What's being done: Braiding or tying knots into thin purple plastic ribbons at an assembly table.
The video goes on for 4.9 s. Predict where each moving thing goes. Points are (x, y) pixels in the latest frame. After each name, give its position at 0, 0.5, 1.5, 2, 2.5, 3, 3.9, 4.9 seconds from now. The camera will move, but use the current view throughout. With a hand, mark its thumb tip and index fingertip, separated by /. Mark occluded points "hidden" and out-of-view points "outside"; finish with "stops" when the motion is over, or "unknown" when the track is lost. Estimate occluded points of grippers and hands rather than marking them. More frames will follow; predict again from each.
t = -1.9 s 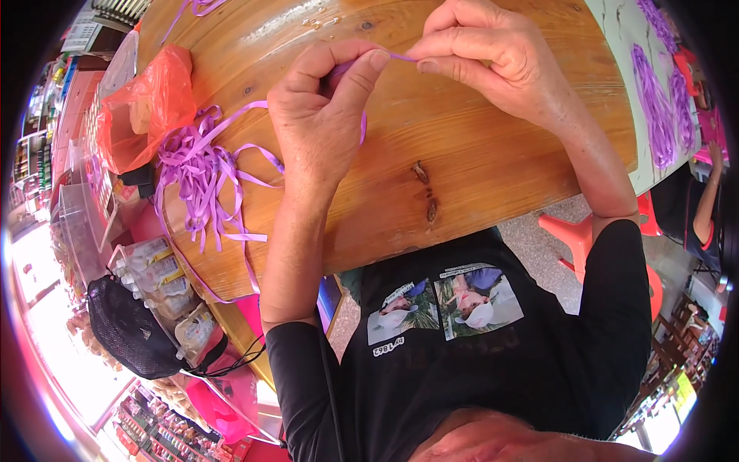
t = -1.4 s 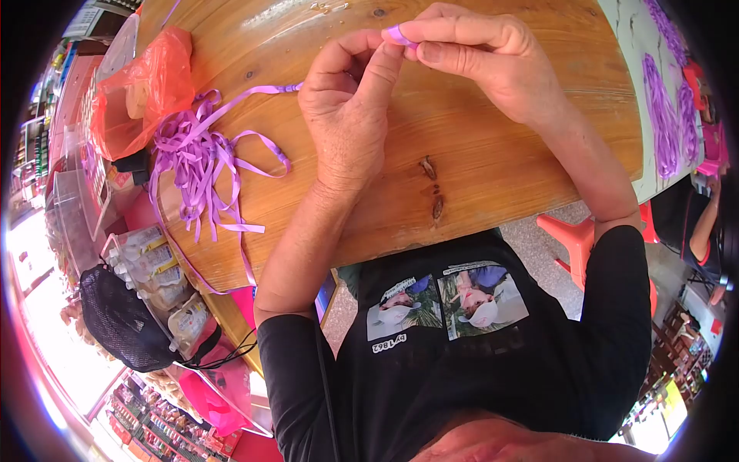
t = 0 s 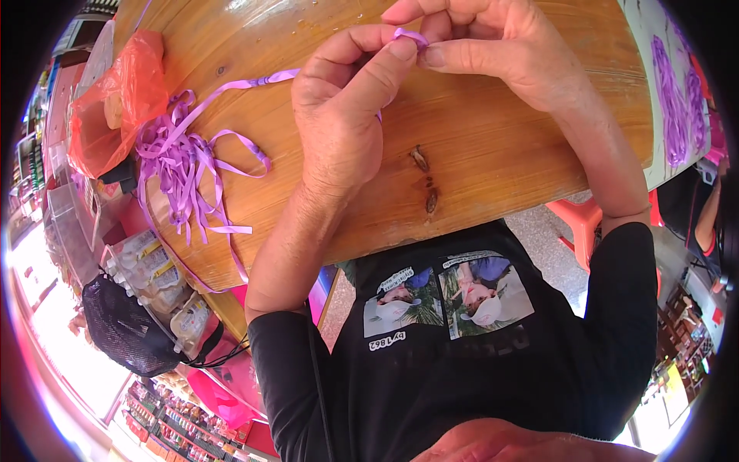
purple ribbon with plastic clasp: (409, 37) (272, 84) (409, 28) (398, 25) (394, 30) (412, 35) (409, 24) (396, 20)
left hand: (398, 42)/(406, 31) (390, 45)/(392, 37) (401, 43)/(400, 30) (377, 35)/(400, 25) (377, 34)/(399, 30) (387, 41)/(413, 36) (392, 36)/(399, 31) (384, 34)/(391, 30)
right hand: (430, 45)/(405, 27) (443, 49)/(413, 20) (435, 34)/(437, 30) (416, 16)/(404, 8) (444, 35)/(424, 10) (430, 20)/(433, 6) (466, 38)/(448, 6) (437, 66)/(425, 8)

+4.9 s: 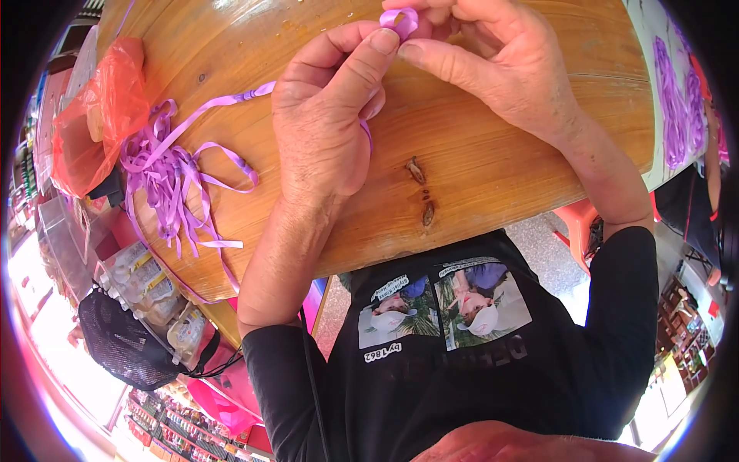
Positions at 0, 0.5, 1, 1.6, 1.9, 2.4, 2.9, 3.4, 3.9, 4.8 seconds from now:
purple ribbon with plastic clasp: (398, 22) (407, 41) (402, 34) (271, 67) (402, 49) (400, 39) (397, 36) (404, 40) (396, 41) (415, 43)
left hand: (382, 36)/(390, 31) (409, 52)/(402, 41) (397, 38)/(398, 26) (389, 44)/(387, 38) (391, 51)/(392, 39) (393, 44)/(388, 33) (393, 45)/(387, 32) (375, 37)/(399, 40) (374, 41)/(391, 40) (408, 64)/(412, 43)
right hand: (448, 82)/(440, 12) (427, 52)/(406, 13) (443, 59)/(426, 30) (456, 69)/(423, 32) (438, 48)/(424, 19) (440, 47)/(441, 32) (438, 45)/(430, 13) (444, 37)/(432, 17) (448, 45)/(438, 24) (465, 47)/(463, 32)

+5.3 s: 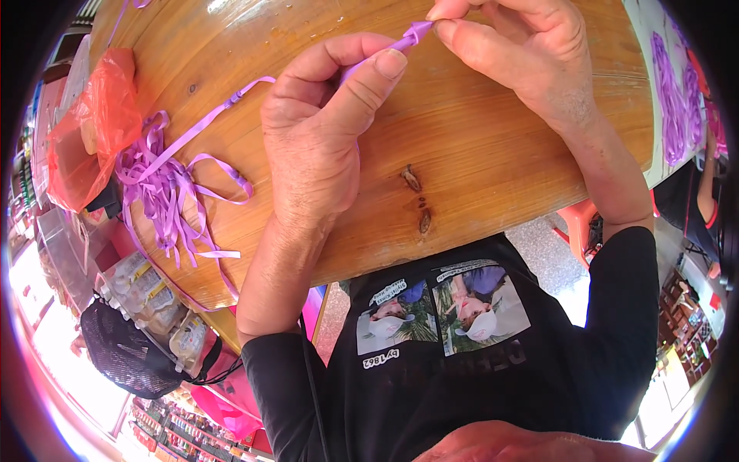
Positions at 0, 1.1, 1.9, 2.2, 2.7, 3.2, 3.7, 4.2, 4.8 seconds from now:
purple ribbon with plastic clasp: (410, 37) (392, 49) (406, 40) (396, 4) (259, 123) (259, 205) (224, 150) (213, 154) (347, 179)
left hand: (387, 58)/(385, 40) (361, 60)/(359, 49) (397, 57)/(394, 48) (314, 67)/(314, 48) (248, 158)/(261, 134) (286, 190)/(288, 165) (146, 269)/(145, 263) (134, 308)/(134, 297) (137, 217)/(159, 191)
right hand: (475, 44)/(487, 41) (452, 47)/(441, 27) (446, 16)/(430, 3) unknown

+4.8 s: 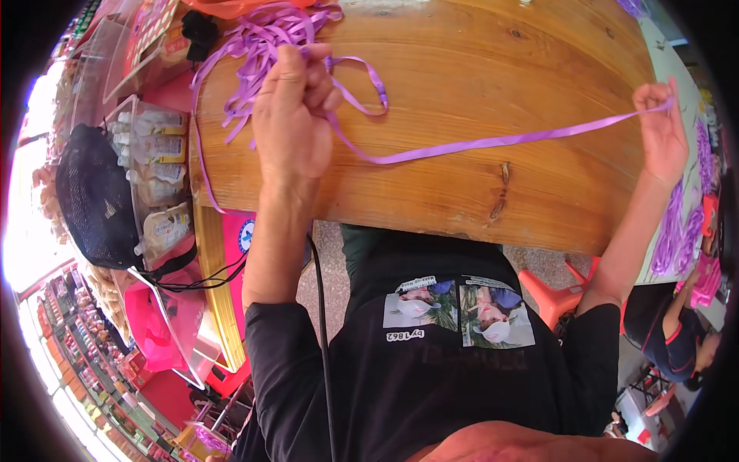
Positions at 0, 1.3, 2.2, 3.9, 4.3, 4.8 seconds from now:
purple ribbon with plastic clasp: (473, 144) (494, 138) (494, 137) (505, 168) (480, 136) (490, 138)
left hand: (285, 46)/(322, 47) (484, 99)/(478, 97) (492, 125)/(481, 113) (498, 170)/(491, 147) (482, 101)/(486, 117) (475, 104)/(476, 93)
right hand: (676, 106)/(666, 75) (505, 104)/(497, 79) (505, 123)/(498, 98) (570, 182)/(571, 143) (499, 132)/(496, 81) (483, 108)/(480, 73)

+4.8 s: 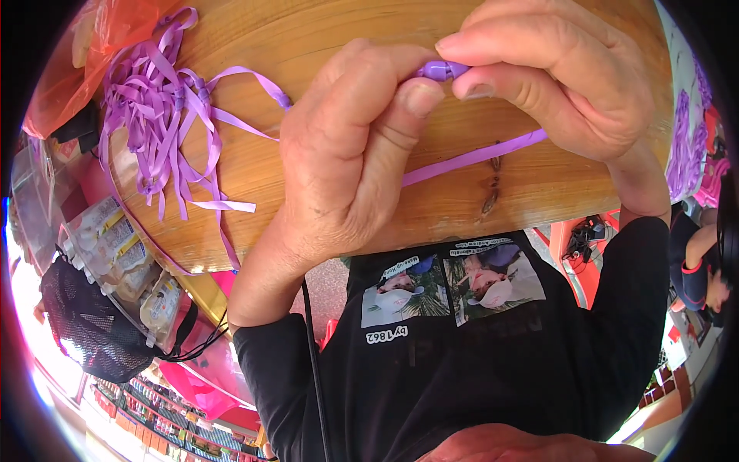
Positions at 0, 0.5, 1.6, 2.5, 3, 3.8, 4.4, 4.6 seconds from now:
purple ribbon with plastic clasp: (468, 159) (464, 159) (462, 159) (460, 175) (482, 181) (473, 178) (466, 190) (458, 187)
left hand: (431, 90)/(428, 61) (417, 91)/(418, 55) (437, 106)/(437, 78) (473, 159)/(459, 123) (450, 118)/(441, 96) (422, 101)/(434, 86) (410, 62)/(446, 75) (388, 55)/(436, 79)
right hand: (447, 109)/(425, 47) (440, 86)/(418, 42) (486, 121)/(465, 72) (514, 148)/(479, 114) (494, 119)/(464, 51) (488, 118)/(459, 52) (480, 91)/(445, 51) (477, 76)/(446, 39)

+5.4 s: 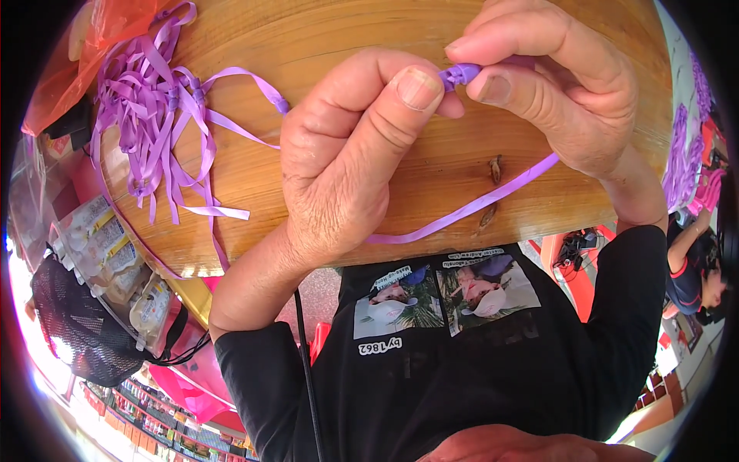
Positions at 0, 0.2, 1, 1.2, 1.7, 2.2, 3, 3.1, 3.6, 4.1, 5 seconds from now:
purple ribbon with plastic clasp: (473, 207) (476, 208) (474, 200) (477, 201) (480, 199) (490, 196) (478, 199) (473, 200) (491, 207) (501, 204) (507, 205)
left hand: (419, 70)/(453, 71) (430, 76)/(463, 70) (439, 98)/(455, 82) (438, 91)/(458, 78) (448, 98)/(460, 86) (471, 117)/(469, 92) (488, 169)/(463, 122) (486, 187)/(470, 127) (472, 129)/(457, 107) (453, 100)/(449, 92) (495, 259)/(477, 169)
right hand: (517, 84)/(493, 33) (500, 100)/(485, 64) (488, 103)/(479, 63) (493, 107)/(486, 62) (489, 113)/(485, 69) (514, 126)/(513, 89) (519, 182)/(517, 147) (545, 186)/(541, 152) (515, 167)/(495, 107) (507, 133)/(504, 53) (509, 250)/(494, 182)

